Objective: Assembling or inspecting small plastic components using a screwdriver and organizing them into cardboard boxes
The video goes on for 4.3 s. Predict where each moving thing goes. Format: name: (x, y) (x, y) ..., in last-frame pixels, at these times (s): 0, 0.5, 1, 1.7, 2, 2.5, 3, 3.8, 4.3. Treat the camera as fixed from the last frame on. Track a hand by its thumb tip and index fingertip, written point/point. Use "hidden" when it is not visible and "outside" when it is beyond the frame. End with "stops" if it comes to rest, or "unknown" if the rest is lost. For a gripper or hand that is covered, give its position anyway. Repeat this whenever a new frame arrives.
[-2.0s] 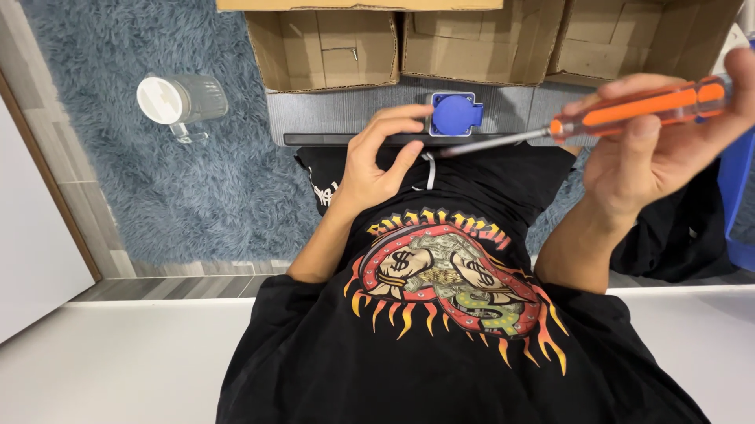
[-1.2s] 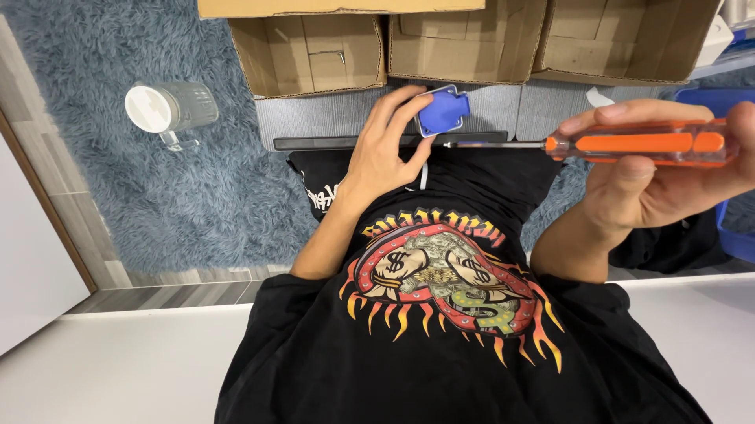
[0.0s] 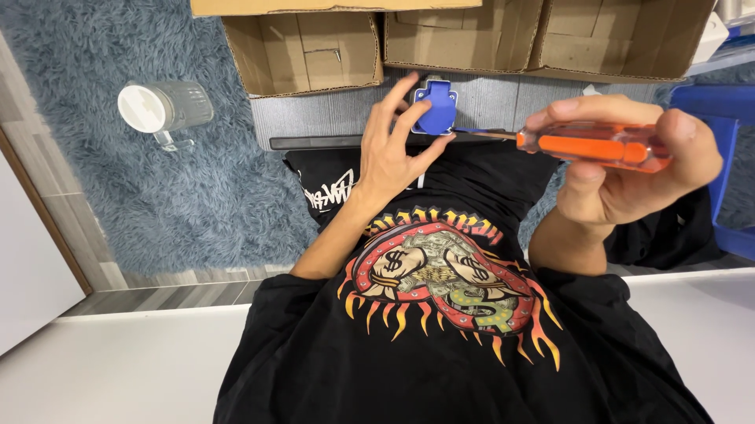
right hand: (591, 165)/(682, 120) (516, 143)/(659, 128) (571, 154)/(668, 108) (511, 147)/(656, 113) (563, 150)/(666, 115) (518, 145)/(642, 117) (555, 159)/(651, 132) (561, 165)/(638, 143) (511, 144)/(626, 132)

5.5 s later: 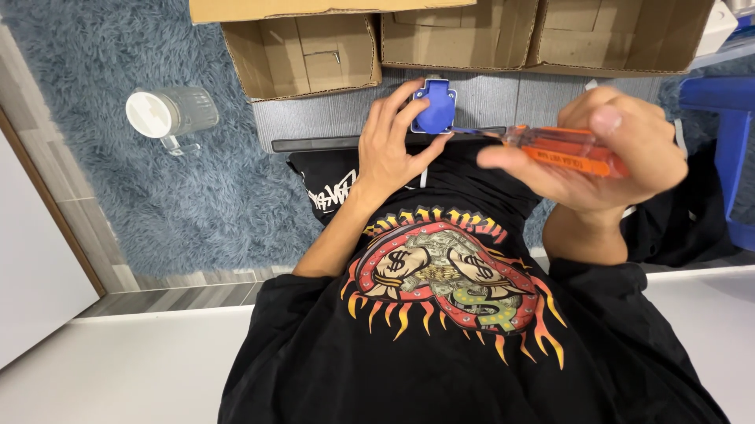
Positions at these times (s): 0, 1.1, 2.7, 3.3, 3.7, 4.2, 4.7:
orange-handled screwdriver: (531, 141) (551, 133) (530, 157) (562, 131) (574, 122) (372, 55) (569, 108)
blue and white plastic socket: (434, 107) (448, 100) (439, 108) (432, 101) (440, 108) (425, 106) (425, 106)
small metal screw: (337, 57) (337, 57) (337, 57) (337, 57) (337, 57) (340, 59) (380, 111)
left hand: (448, 130)/(425, 99) (453, 132)/(426, 101) (457, 136)/(431, 109) (453, 141)/(446, 107) (464, 136)/(442, 107) (447, 156)/(420, 117) (353, 145)/(340, 122)
right hand: (485, 161)/(601, 113) (549, 155)/(555, 131) (589, 210)/(520, 163) unknown

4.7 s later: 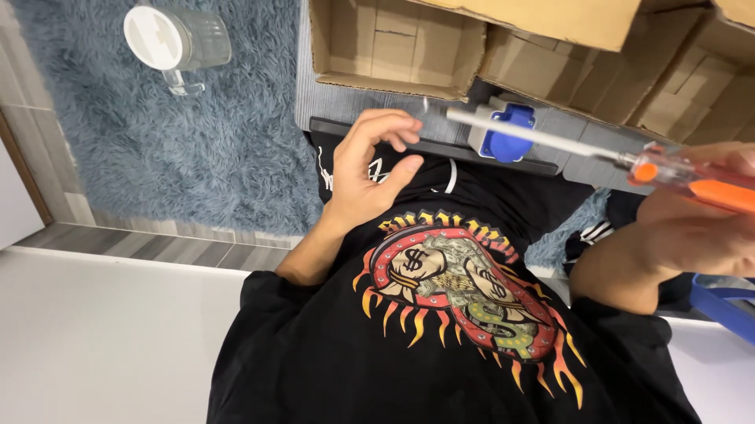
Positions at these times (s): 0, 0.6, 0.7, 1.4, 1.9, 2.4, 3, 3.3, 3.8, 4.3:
orange-handled screwdriver: (637, 167) (642, 189) (644, 193) (648, 221) (680, 230) (684, 211) (631, 216) (666, 217) (668, 225) (695, 243)
blue and white plastic socket: (504, 131) (504, 131) (504, 131) (501, 131) (510, 137) (509, 141) (513, 141) (514, 141) (522, 138) (536, 133)
small metal screw: (426, 105) (434, 141) (434, 144) (488, 199) (525, 183) (530, 161) hidden hidden hidden hidden
left hand: (421, 155)/(414, 125) (455, 152)/(459, 139) (457, 154)/(461, 143) (455, 158)/(509, 160) (503, 160)/(520, 140) (511, 160)/(524, 139) (513, 158)/(528, 138) (515, 158)/(529, 137) (522, 157)/(537, 136) (533, 150)/(548, 127)
right hand: outside/(697, 181) outside/(690, 201) outside/(703, 206) outside/(732, 221) (751, 296)/(744, 245) (728, 270)/outside (618, 258)/(662, 208) (593, 241)/outside (724, 269)/(685, 229) (640, 242)/(748, 215)

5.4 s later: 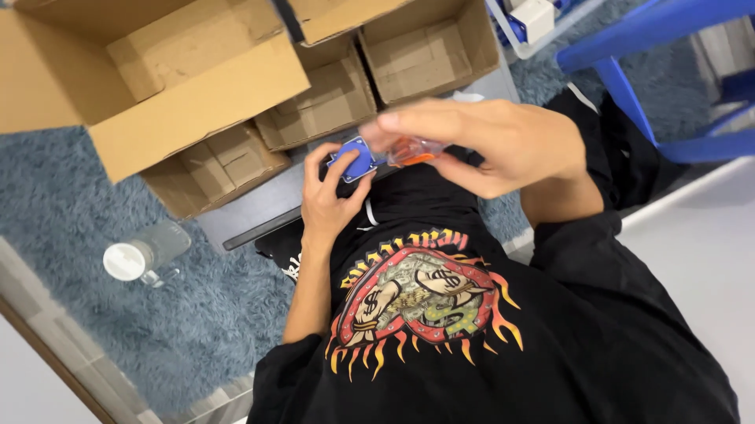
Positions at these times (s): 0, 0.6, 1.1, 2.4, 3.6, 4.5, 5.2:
orange-handled screwdriver: (401, 153) (403, 161) (384, 172) (393, 179) (391, 180) (417, 177) (493, 95)
right hand: (429, 152)/(389, 128) (385, 174)/(414, 131) (410, 169)/(395, 154) (379, 192)/(395, 165) (394, 197)/(394, 167) (424, 181)/(467, 130) (528, 77)/(555, 52)

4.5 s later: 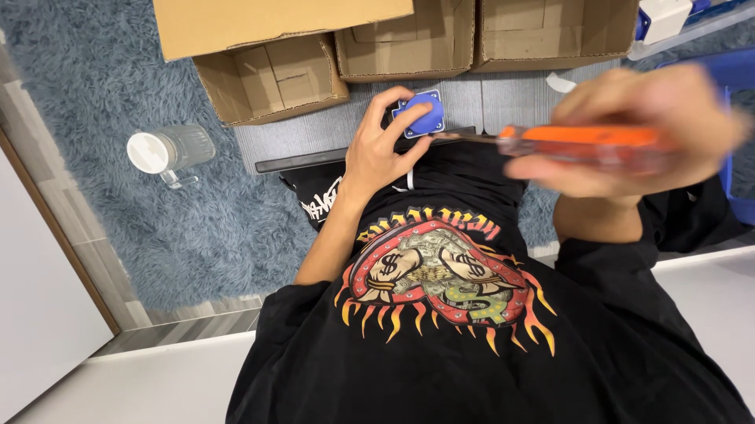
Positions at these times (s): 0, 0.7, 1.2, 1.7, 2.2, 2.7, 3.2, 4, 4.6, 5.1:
orange-handled screwdriver: (531, 141) (606, 80) (531, 94) (513, 92) (522, 82) stops
blue and white plastic socket: (419, 114) (416, 120) (410, 147) (383, 161) (401, 158) (412, 163) (406, 160) (410, 159) (411, 154) (409, 165)
left hand: (428, 131)/(426, 106) (438, 138)/(417, 94) (419, 171)/(393, 122) (359, 139)/(391, 129) (403, 175)/(394, 115) (422, 203)/(400, 128) (409, 193)/(389, 127) (415, 197)/(397, 138) (412, 186)/(386, 128) (417, 198)/(396, 138)
right hand: (516, 151)/(647, 95) (661, 69)/(705, 47) (557, 104)/(593, 82) (548, 97)/(575, 90) (497, 156)/(467, 119) (435, 169)/(429, 123) (431, 179)/(430, 106) (442, 167)/(427, 110) (446, 185)/(430, 109) (427, 186)/(421, 131)

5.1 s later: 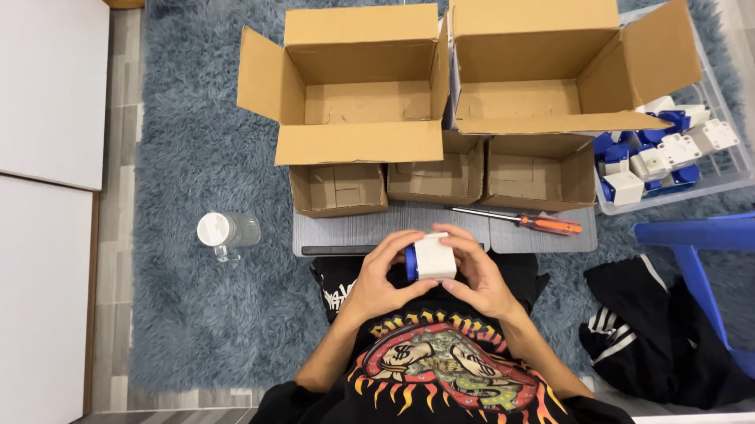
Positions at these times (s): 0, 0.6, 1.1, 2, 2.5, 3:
blue and white plastic socket: (431, 259) (429, 260) (432, 256) (514, 258) hidden hidden
left hand: (435, 285)/(423, 236) (430, 280)/(422, 236) (434, 278)/(425, 235) (446, 292)/(443, 247) (471, 335)/(488, 303) (462, 318)/(475, 297)
right hand: (443, 280)/(441, 237) (439, 283)/(441, 242) (439, 272)/(438, 231) (522, 287)/(527, 247) unknown

